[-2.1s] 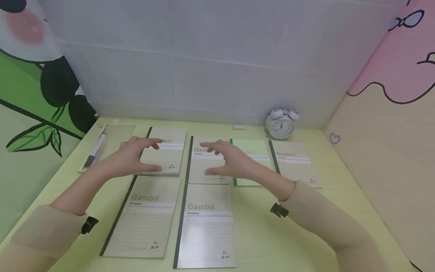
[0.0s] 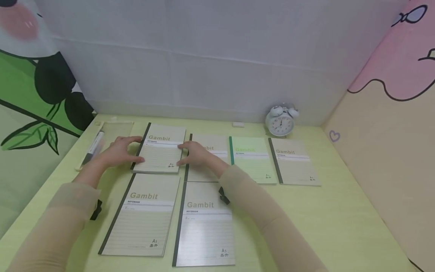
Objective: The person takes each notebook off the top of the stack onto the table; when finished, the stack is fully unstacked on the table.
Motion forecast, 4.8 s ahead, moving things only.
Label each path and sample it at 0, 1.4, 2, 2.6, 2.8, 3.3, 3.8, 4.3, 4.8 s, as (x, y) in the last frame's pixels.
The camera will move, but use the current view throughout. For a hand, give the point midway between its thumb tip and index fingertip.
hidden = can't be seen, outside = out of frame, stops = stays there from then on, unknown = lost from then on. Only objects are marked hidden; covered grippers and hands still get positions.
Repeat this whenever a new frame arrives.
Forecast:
beige Gambit notebook with black spine: (160, 147) (173, 121) (187, 108) (221, 115) (233, 120) (254, 151) (263, 191) (265, 214) (265, 219)
left hand: (139, 148) (150, 119) (162, 111) (192, 117) (203, 123) (224, 152) (232, 189) (232, 212) (231, 217)
right hand: (172, 154) (187, 129) (205, 117) (237, 121) (248, 124) (269, 144) (273, 179) (273, 201) (270, 205)

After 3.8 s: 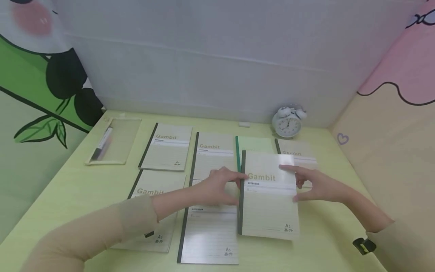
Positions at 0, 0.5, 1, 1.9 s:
beige Gambit notebook with black spine: (268, 193) (270, 217) (270, 221) (269, 224)
left hand: (237, 190) (236, 213) (235, 218) (230, 198)
right hand: (279, 182) (278, 204) (275, 207) (270, 190)

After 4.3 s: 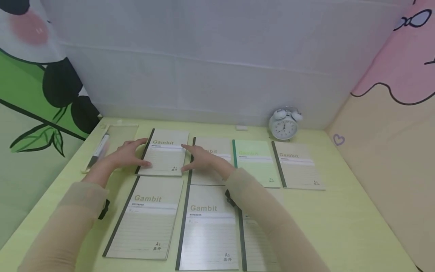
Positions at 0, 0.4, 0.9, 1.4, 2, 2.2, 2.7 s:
beige Gambit notebook with black spine: (163, 152) (164, 151) (164, 151) (164, 146) (178, 135) (183, 133) (206, 130)
left hand: (145, 151) (145, 152) (146, 149) (143, 141) (155, 131) (158, 129) (176, 125)
right hand: (176, 156) (176, 157) (176, 155) (178, 147) (192, 134) (198, 131) (220, 124)

